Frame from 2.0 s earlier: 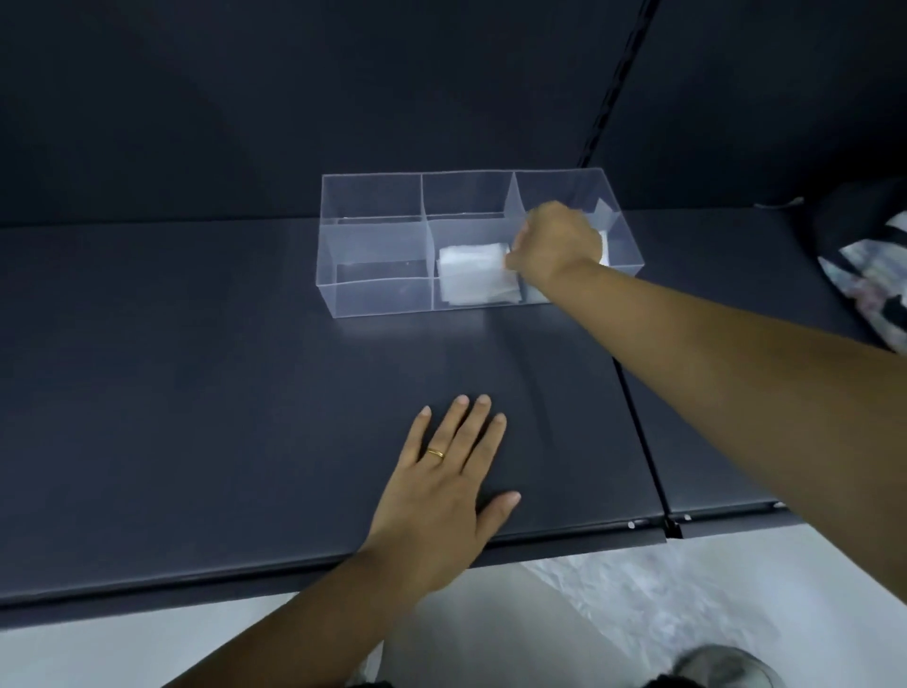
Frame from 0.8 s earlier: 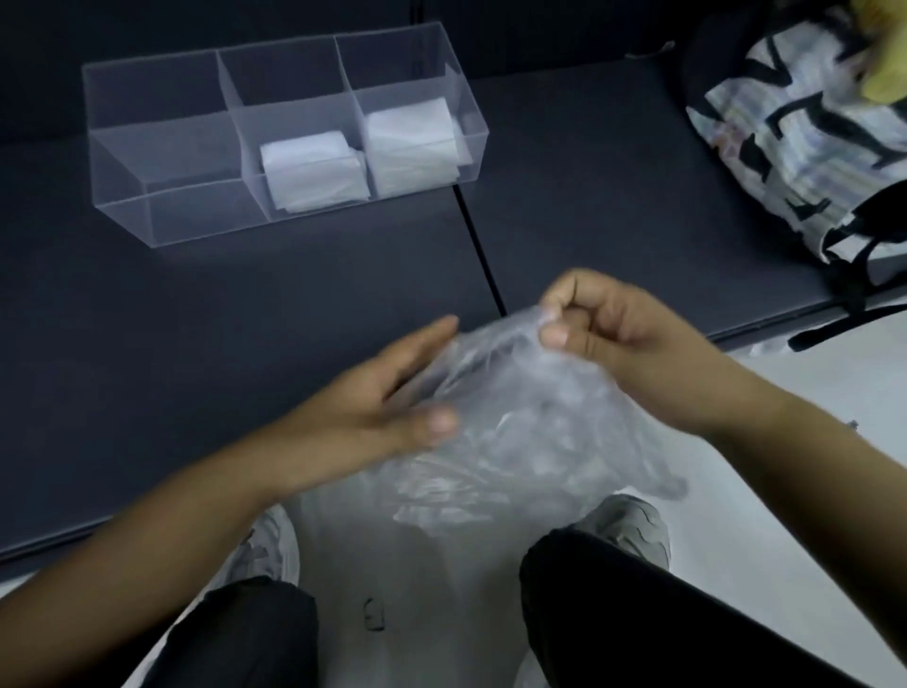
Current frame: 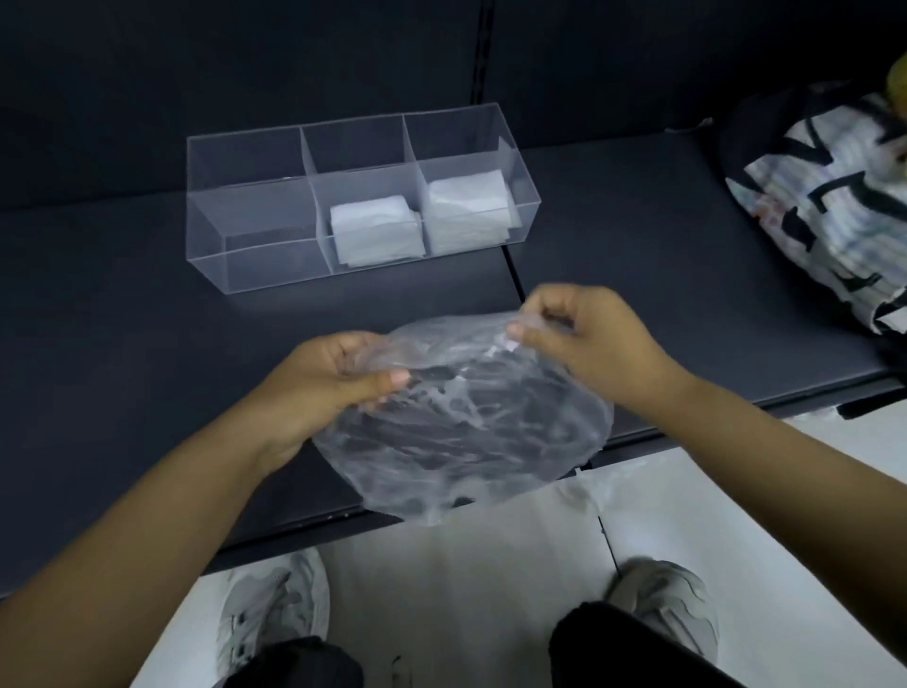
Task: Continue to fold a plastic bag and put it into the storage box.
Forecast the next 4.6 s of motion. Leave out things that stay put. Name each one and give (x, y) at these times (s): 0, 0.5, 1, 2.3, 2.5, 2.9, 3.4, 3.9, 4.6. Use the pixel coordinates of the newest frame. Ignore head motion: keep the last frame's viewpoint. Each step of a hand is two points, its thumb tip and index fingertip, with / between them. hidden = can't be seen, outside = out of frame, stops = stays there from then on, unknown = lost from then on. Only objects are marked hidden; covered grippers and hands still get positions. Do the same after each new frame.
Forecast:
translucent plastic bag: (465, 414) (467, 407) (492, 403) (464, 441) (453, 423) (404, 428) (417, 394) (489, 353) (560, 311)
left hand: (410, 379)/(411, 354) (462, 384)/(430, 337) (390, 358)/(391, 330) (410, 298)/(439, 311) (357, 318)/(384, 321) (329, 310)/(351, 357) (369, 301)/(364, 306) (380, 276)/(377, 283) (504, 373)/(507, 391)
right hand: (504, 331)/(522, 344) (541, 356)/(561, 291) (583, 326)/(586, 347) (522, 333)/(492, 304) (586, 364)/(554, 339) (618, 377)/(588, 353) (644, 362)/(639, 367) (662, 241)/(661, 253) (633, 385)/(633, 343)

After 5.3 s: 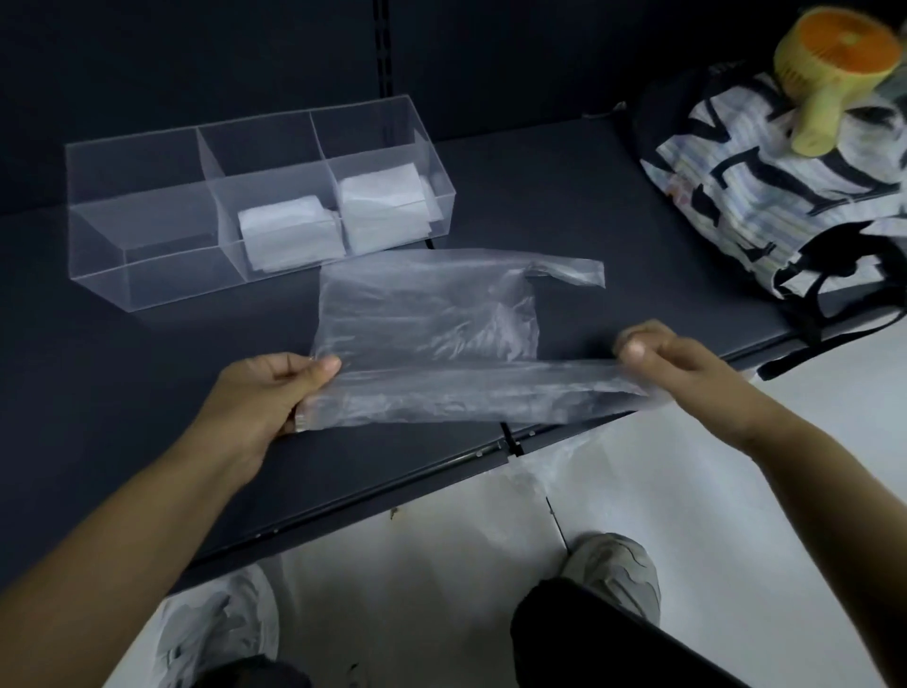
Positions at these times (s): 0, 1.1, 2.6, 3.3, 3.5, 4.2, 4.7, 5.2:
translucent plastic bag: (432, 340) (402, 397) (412, 355) (420, 337) (419, 338) (417, 343) (411, 338) (409, 335)
left hand: (340, 356)/(337, 371) (351, 364)/(348, 325) (273, 397)/(293, 385) (347, 346)/(354, 317) (372, 366)/(349, 303) (379, 387)/(320, 300) (416, 411)/(403, 352) (390, 395)/(397, 377)
right hand: (622, 343)/(626, 381) (418, 365)/(411, 313) (609, 313)/(599, 323) (550, 274)/(572, 293) (539, 265)/(539, 227) (517, 325)/(530, 274) (503, 364)/(503, 371) (476, 387)/(473, 374)

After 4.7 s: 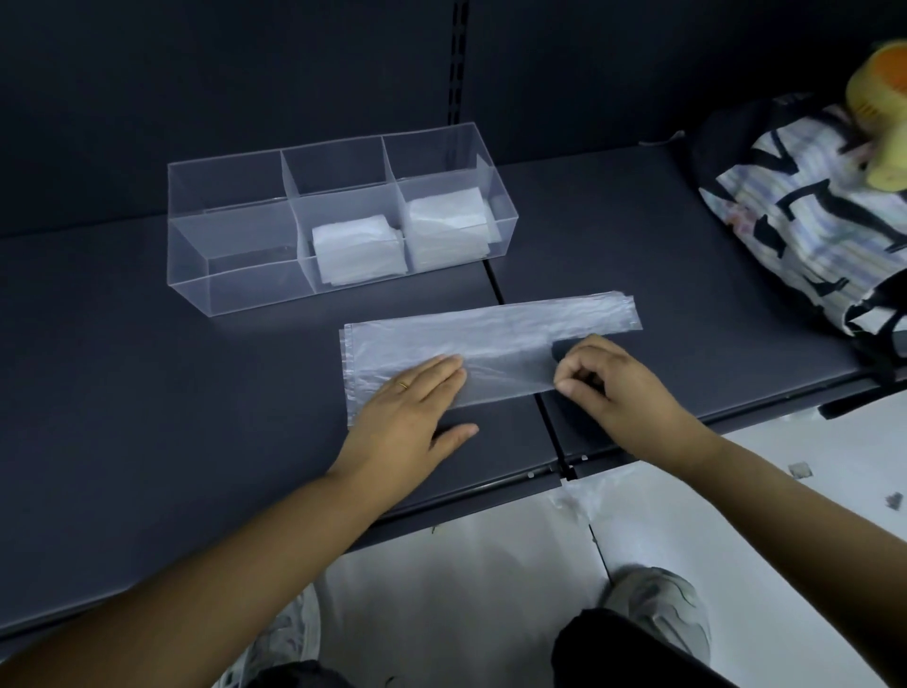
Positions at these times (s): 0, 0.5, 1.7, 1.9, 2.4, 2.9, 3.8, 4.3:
translucent plastic bag: (468, 355) (465, 352) (478, 337) (474, 337) (485, 333) (481, 333) (464, 367) (466, 393)
left hand: (469, 427)/(459, 368) (444, 410)/(453, 393) (469, 412)/(442, 335) (470, 424)/(441, 341) (467, 423)/(446, 346) (428, 413)/(424, 337) (501, 357)/(524, 353) (390, 317)/(399, 308)
right hand: (558, 386)/(559, 393) (528, 407)/(527, 394) (524, 298)/(534, 305) (513, 313)/(502, 283) (606, 312)/(617, 271) (625, 324)/(632, 324) (525, 393)/(499, 391) (526, 420)/(526, 415)

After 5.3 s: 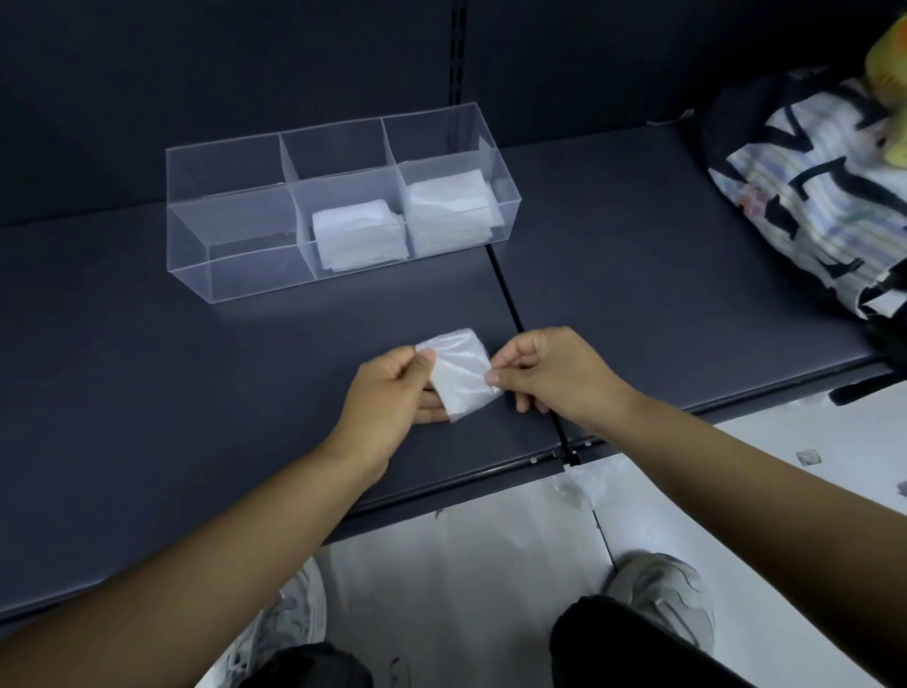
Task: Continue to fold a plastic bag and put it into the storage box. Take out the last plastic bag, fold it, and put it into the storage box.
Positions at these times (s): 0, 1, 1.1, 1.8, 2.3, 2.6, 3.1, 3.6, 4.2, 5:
translucent plastic bag: (459, 373) (450, 365) (441, 378) (347, 200) (349, 225) stops
translucent plastic bag: hidden hidden hidden hidden hidden hidden (491, 519) (555, 412) (422, 345) (435, 385)
left hand: (428, 350)/(447, 350) (482, 404)/(414, 310) (469, 398)/(412, 296) (330, 353)/(323, 332) (452, 449)/(436, 373) (453, 454)/(434, 389) (474, 457)/(447, 388) (435, 394)/(438, 414) (461, 307)/(397, 253) (330, 276)/(337, 281)
right hand: (486, 377)/(492, 378) (472, 378)/(473, 356) (466, 387)/(458, 354) (368, 186)/(383, 177) (362, 187)/(384, 158) (607, 447)/(621, 476) (546, 555)/(547, 544) (621, 305)/(642, 369) (476, 381)/(468, 298) (542, 312)/(545, 332)

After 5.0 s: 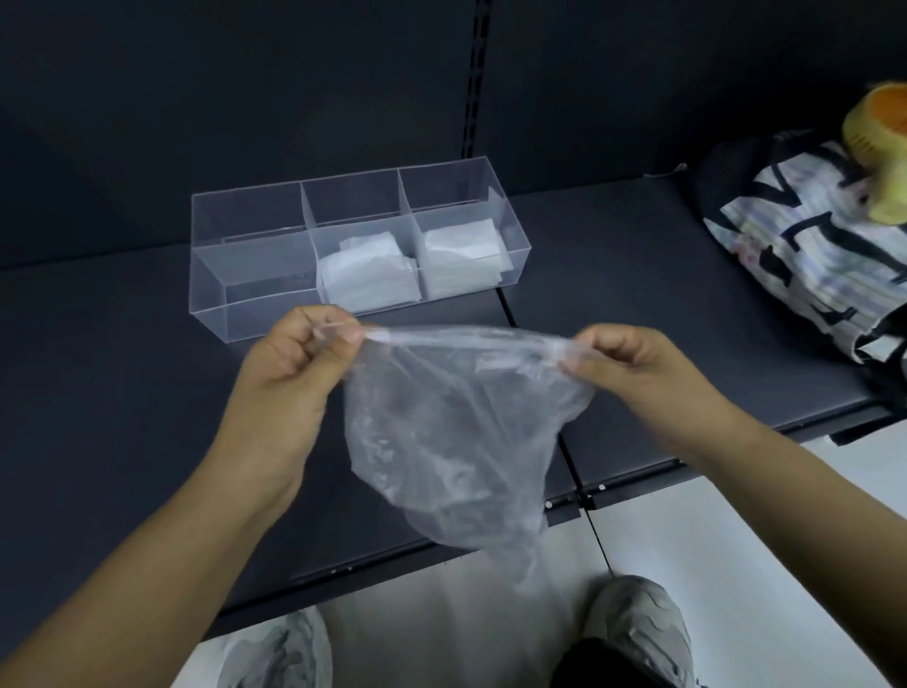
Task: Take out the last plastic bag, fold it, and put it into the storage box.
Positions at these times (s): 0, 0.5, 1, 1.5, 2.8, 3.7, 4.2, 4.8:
translucent plastic bag: (461, 433) (490, 431) (458, 477) (389, 458) (405, 423) (416, 433) (395, 439) (422, 447)
left hand: (363, 327)/(369, 332) (340, 361)/(350, 373) (423, 300)/(430, 315) (297, 345)/(304, 368) (355, 481)/(318, 424) (377, 548)/(308, 448) (381, 483)/(338, 410) (346, 409)/(316, 348)
right hand: (562, 360)/(564, 379) (575, 341)/(556, 352) (501, 362)/(511, 371) (547, 387)/(533, 340) (550, 514)/(573, 513) (672, 433)/(670, 417) (413, 464)/(424, 393) (422, 371)/(435, 313)

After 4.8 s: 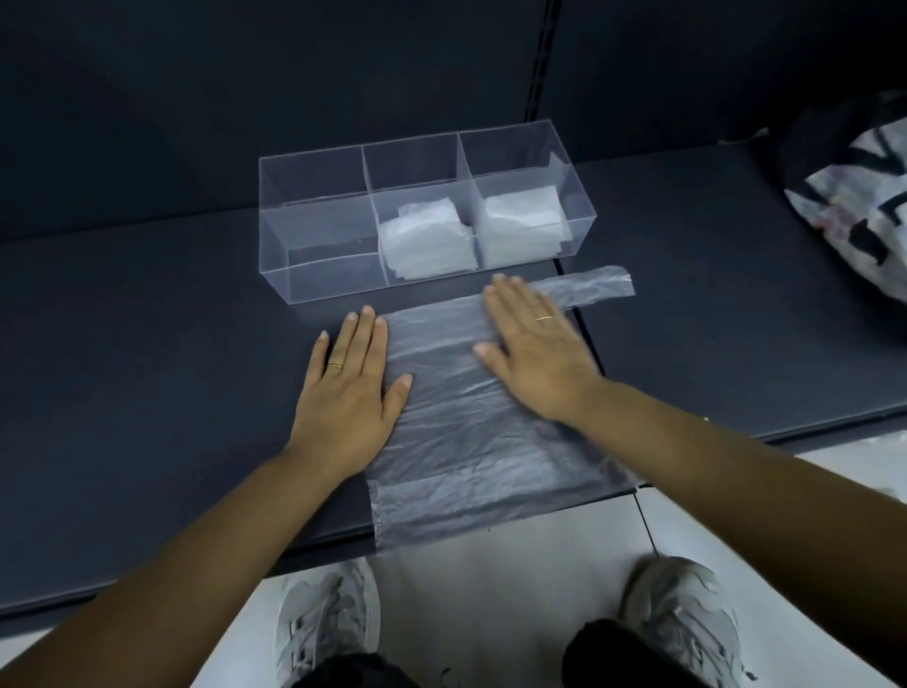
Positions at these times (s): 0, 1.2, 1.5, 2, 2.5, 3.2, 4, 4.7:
translucent plastic bag: (475, 414) (468, 398) (467, 398) (468, 394) (479, 410) (471, 369) (476, 363) (477, 363)
left hand: (404, 372)/(375, 312) (498, 540)/(484, 465) (489, 526)/(478, 462) (458, 489)/(466, 469) (394, 494)/(404, 489) (358, 332)/(360, 352) (459, 404)/(422, 334) (474, 409)/(413, 318)
right hand: (478, 340)/(492, 282) (584, 490)/(579, 462) (571, 468)/(578, 471) (509, 546)/(502, 446) (670, 459)/(647, 473) (629, 308)/(641, 326) (654, 285)/(648, 261) (577, 373)/(581, 324)

